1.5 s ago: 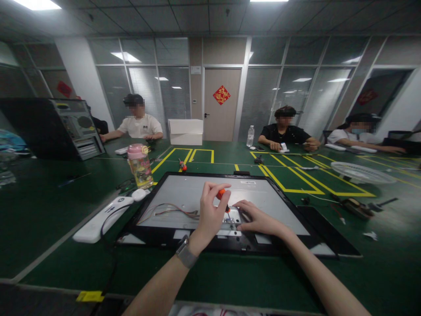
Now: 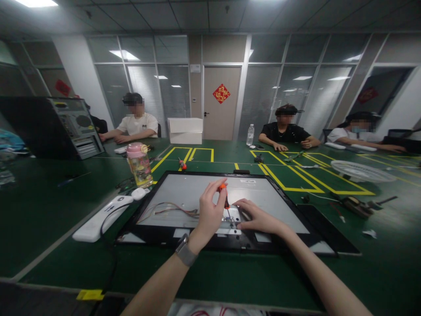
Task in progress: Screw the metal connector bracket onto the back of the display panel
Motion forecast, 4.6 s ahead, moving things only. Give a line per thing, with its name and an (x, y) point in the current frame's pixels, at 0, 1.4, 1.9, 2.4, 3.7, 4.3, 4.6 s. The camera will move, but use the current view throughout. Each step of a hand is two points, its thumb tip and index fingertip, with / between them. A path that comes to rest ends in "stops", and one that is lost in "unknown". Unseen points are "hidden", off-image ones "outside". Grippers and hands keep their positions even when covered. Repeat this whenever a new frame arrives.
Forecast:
orange and black screwdriver: (226, 204) (202, 196) (206, 197) (206, 200) stops
left hand: (225, 189)/(229, 182) (205, 184)/(197, 175) (210, 188)/(204, 178) (205, 184)/(206, 182) (197, 181)/(205, 178) (203, 183)/(208, 182) (204, 183)/(206, 183)

